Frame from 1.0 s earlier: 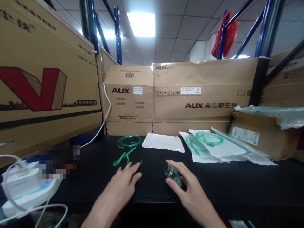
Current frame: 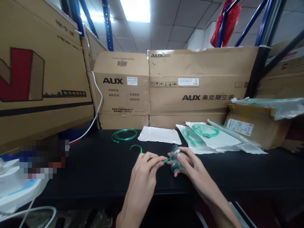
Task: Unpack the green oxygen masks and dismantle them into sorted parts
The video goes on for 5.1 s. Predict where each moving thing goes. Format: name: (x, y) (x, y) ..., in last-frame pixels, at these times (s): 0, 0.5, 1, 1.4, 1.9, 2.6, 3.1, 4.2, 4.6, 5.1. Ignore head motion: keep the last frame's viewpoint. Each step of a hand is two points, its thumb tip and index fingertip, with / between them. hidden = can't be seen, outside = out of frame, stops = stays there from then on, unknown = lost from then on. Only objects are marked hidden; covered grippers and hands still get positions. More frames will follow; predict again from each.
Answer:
clear green oxygen mask: (176, 160) (177, 160) (177, 161) (176, 160) (176, 161) (174, 169) (174, 172) (174, 179) (174, 178) (171, 172)
green elastic strap: (142, 153) (142, 157) (143, 155) (143, 156) (142, 157) (141, 157) (142, 157) (157, 172) stops
left hand: (160, 161)/(168, 161) (165, 161)/(168, 164) (164, 162)/(168, 164) (163, 162)/(167, 164) (165, 163)/(168, 165) (163, 164)/(166, 163) (164, 166)/(169, 166) (170, 173)/(173, 166) (170, 175)/(172, 169) (168, 174)/(170, 168)
right hand: (178, 153)/(174, 151) (181, 153)/(173, 149) (181, 153)/(173, 149) (181, 153)/(173, 148) (180, 154)/(173, 149) (175, 167)/(169, 160) (175, 159)/(170, 163) (175, 165)/(173, 171) (176, 166)/(173, 172) (179, 162)/(177, 169)

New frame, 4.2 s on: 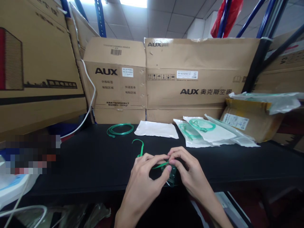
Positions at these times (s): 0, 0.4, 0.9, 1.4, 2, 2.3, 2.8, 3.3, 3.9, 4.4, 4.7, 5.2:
clear green oxygen mask: (171, 172) (171, 172) (168, 165) (167, 162) (167, 161) (167, 159) (167, 160) (165, 167) (163, 167) (162, 169) (159, 171) (169, 157)
green elastic strap: (154, 167) (156, 169) (157, 167) (157, 166) (158, 166) (160, 165) (166, 162) (160, 161) (144, 171) (144, 170) (140, 170) (152, 171)
left hand: (167, 166)/(170, 160) (167, 169)/(170, 163) (165, 168)/(167, 162) (165, 166)/(167, 160) (166, 167)/(168, 160) (166, 166)/(167, 159) (165, 166)/(166, 160) (164, 166)/(167, 158) (141, 148)/(145, 149) (137, 145)/(141, 145) (138, 142)/(135, 140) (146, 145)/(145, 143)
right hand: (173, 159)/(171, 165) (173, 160)/(170, 166) (176, 156)/(174, 163) (169, 160)/(171, 154) (168, 158)/(170, 163) (174, 155)/(174, 158) (190, 147)/(189, 149) (169, 158)/(165, 148) (167, 159)/(159, 156) (166, 161)/(158, 156) (158, 177)/(158, 156) (166, 164)/(168, 145)

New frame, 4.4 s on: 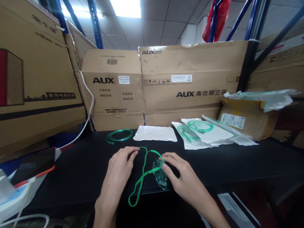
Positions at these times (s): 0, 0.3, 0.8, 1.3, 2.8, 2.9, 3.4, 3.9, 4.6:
clear green oxygen mask: (160, 174) (157, 176) (167, 161) (164, 161) (165, 169) (165, 170) (167, 168) (169, 164) (167, 169)
green elastic strap: (143, 176) (139, 176) (150, 177) (152, 183) (154, 185) (153, 185) (153, 181) (147, 167) (149, 166)
left hand: (136, 151)/(140, 150) (136, 147)/(133, 146) (143, 151)/(142, 149) (153, 157)/(153, 155) (160, 165)/(161, 165) (160, 165)/(162, 166) (158, 162)/(161, 163) (113, 157)/(114, 147) (161, 162)/(165, 159)
right hand: (163, 165)/(156, 161) (156, 183)/(156, 161) (163, 169)/(165, 149) (161, 168)/(163, 155) (166, 158)/(160, 161) (165, 160)/(160, 164) (168, 155)/(168, 161) (173, 154)/(171, 158) (171, 157)/(166, 162)

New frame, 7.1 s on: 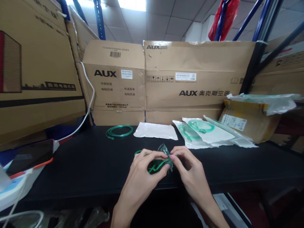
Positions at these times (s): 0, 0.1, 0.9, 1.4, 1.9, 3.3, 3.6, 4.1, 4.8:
clear green oxygen mask: (164, 157) (164, 157) (169, 152) (177, 152) (169, 158) (191, 153) stops
green elastic strap: (156, 167) (158, 165) (162, 162) (153, 160) (154, 165) (174, 157) stops
coiled green oxygen tube: (119, 132) (119, 132) (119, 132) (119, 132) (119, 132) (142, 163) (142, 162) (136, 163) (154, 171)
left hand: (165, 165)/(168, 160) (166, 165)/(167, 159) (165, 163)/(162, 155) (132, 165)/(132, 163) (139, 140)/(141, 140) (133, 144)/(129, 147) (124, 150)/(126, 149) (135, 145)/(139, 146) (163, 174)/(163, 166)
right hand: (172, 155)/(172, 162) (177, 152)/(176, 157) (168, 155)/(167, 146) (177, 155)/(175, 145) (175, 162)/(165, 154) (179, 159)/(177, 154) (153, 182)/(146, 186) (168, 166)/(151, 172) (167, 171)/(163, 175)

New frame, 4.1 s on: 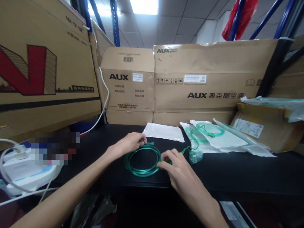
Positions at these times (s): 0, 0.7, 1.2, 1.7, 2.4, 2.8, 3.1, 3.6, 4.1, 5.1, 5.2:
clear green oxygen mask: (196, 155) (196, 155) (196, 156) (192, 157) (203, 147) (181, 162) (185, 158) (188, 154) (196, 150) (182, 165) (182, 166)
green elastic strap: (185, 151) (185, 151) (183, 163) (177, 169) (196, 153) (204, 158) (207, 159) (200, 161) (193, 164) (215, 177) (215, 177)
coiled green oxygen tube: (143, 160) (159, 169) (160, 161) (158, 158) (157, 158) (157, 158) (158, 157) (156, 156) (158, 158) (155, 160) (155, 160)
left hand: (143, 143)/(146, 145) (167, 173)/(168, 165) (162, 182)/(162, 173) (168, 173)/(165, 172) (169, 168)/(168, 171) (169, 168)/(168, 170) (168, 168)/(168, 169) (180, 160)/(190, 160) (169, 164)/(171, 160) (160, 166)/(163, 166) (161, 165)/(164, 165)
right hand: (173, 166)/(157, 170) (172, 171)/(168, 174) (195, 150)/(200, 151) (187, 154)/(193, 151) (202, 152)/(197, 143) (181, 167)/(174, 158) (180, 162)/(183, 151) (183, 155)/(187, 146) (190, 151)/(190, 140) (177, 169)/(171, 155) (177, 169)/(171, 155)

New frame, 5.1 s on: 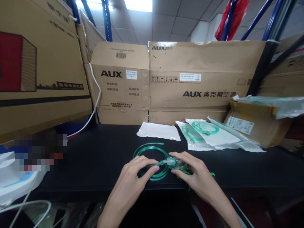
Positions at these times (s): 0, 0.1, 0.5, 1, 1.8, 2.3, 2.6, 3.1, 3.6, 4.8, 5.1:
green elastic strap: (212, 175) (212, 175) (176, 178) (178, 180) (180, 184) (179, 184) (178, 184) (178, 184) (180, 184) (179, 187) (178, 187)
left hand: (157, 166)/(160, 166) (158, 166)/(160, 165) (160, 163)/(165, 162) (159, 163)/(162, 168) (160, 165)/(164, 168) (158, 165)/(163, 169) (159, 164)/(162, 169) (158, 165)/(161, 171) (160, 165)/(165, 166) stops
right hand: (174, 169)/(168, 154) (174, 169)/(168, 155) (173, 169)/(168, 155) (171, 172)/(170, 164) (170, 173)/(170, 168) (169, 174)/(170, 167) (168, 173)/(169, 166) (168, 174)/(168, 168) (170, 169)/(170, 167) (169, 172)/(170, 167) (172, 169)/(169, 157)

